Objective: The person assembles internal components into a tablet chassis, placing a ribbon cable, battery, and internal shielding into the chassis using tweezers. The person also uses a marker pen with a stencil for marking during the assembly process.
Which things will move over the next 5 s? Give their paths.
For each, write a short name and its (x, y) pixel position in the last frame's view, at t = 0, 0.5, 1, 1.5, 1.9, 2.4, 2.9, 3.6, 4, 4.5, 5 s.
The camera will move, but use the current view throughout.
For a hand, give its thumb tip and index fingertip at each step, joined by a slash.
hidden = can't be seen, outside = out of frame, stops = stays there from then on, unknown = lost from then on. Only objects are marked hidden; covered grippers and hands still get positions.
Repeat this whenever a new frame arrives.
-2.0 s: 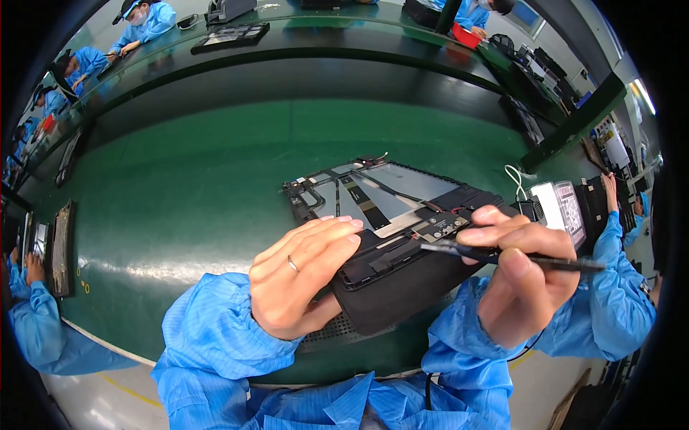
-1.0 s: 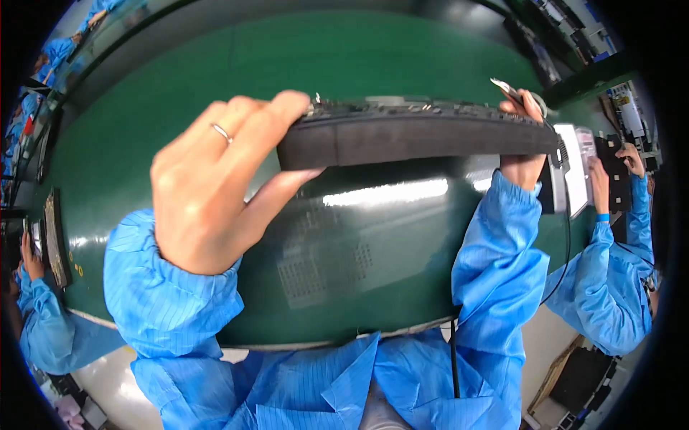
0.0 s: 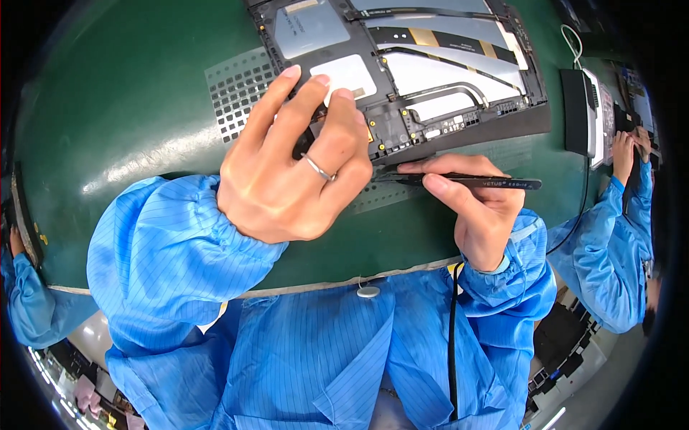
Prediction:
black tweezers: (458, 181) (459, 173) (628, 167) hidden hidden (631, 101) (628, 102) (621, 189) (510, 131) (491, 109) (438, 101)
tablet chassis on black foam tray: (404, 70) (399, 69) (423, 73) (447, 50) (446, 49) (442, 54) (442, 55) (375, 35) hidden outside outside
left hand: (324, 156)/(352, 122) (328, 151)/(345, 132) (295, 166)/(273, 50) (326, 138)/(322, 9) (333, 136)/(332, 11) (332, 142)/(317, 24) (330, 138)/(325, 21) (223, 86)/outside unknown
right hand: (432, 182)/(427, 167) (442, 173)/(435, 163) (650, 195)/(639, 137) unknown

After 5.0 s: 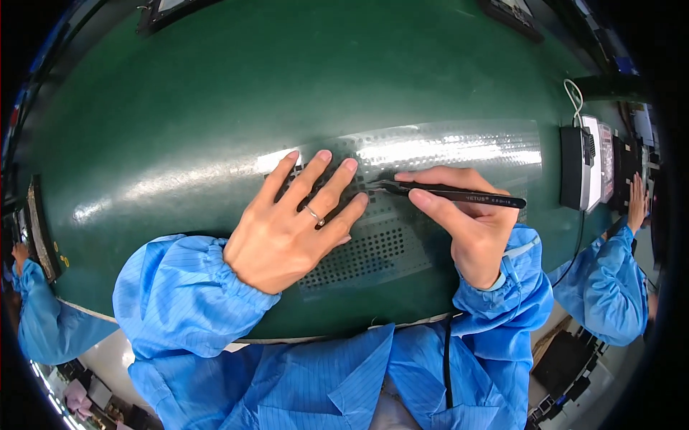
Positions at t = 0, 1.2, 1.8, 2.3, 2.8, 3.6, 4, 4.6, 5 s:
black tweezers: (447, 193) (449, 193) (571, 65) (502, 4) outside hidden (641, 265) (641, 254) (640, 254)
tablet chassis on black foam tray: (511, 15) (511, 15) (511, 15) outside outside (580, 169) (585, 187) stops
right hand: (422, 199)/(419, 178) (423, 194)/(421, 182) (562, 55)/(555, 49) outside outside unknown

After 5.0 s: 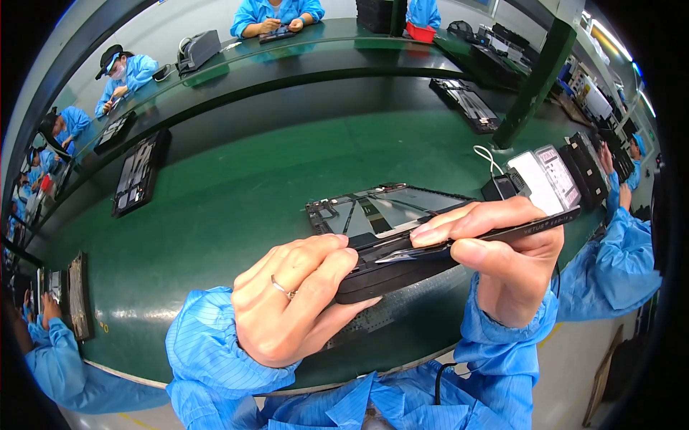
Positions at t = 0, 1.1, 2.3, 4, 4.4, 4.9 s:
black tweezers: (477, 242) (479, 243) (575, 159) (423, 298) (440, 284) (440, 234)
tablet chassis on black foam tray: (390, 234) (380, 231) (466, 187) (368, 252) (381, 240) (362, 240)
left hand: (356, 294)/(345, 255) (352, 296)/(344, 256) (369, 213)/(371, 180) (357, 302)/(360, 293) (360, 302)/(365, 286) (318, 303)/(311, 263)
right hand: (471, 256)/(465, 230) (468, 256)/(464, 235) (570, 170)/(570, 147) (411, 304)/(408, 298) (433, 289)/(429, 286) (443, 239)/(435, 222)

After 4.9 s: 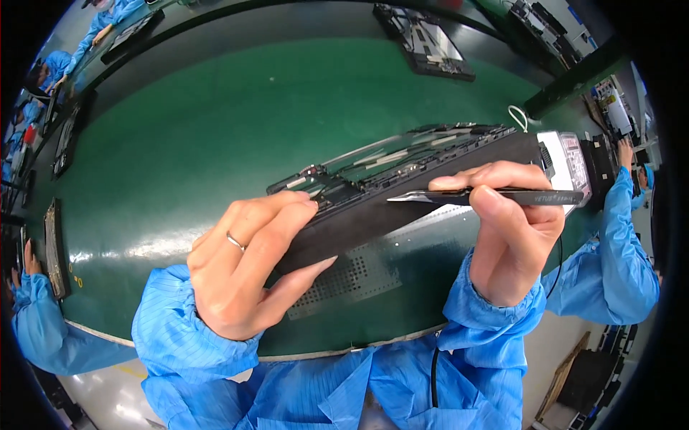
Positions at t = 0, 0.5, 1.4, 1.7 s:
left hand: (306, 258)/(303, 207) (312, 264)/(313, 211) (319, 271)/(321, 220) (322, 268)/(328, 219)
right hand: (488, 204)/(479, 179) (475, 192)/(474, 175) (474, 203)/(473, 188) (476, 204)/(477, 188)

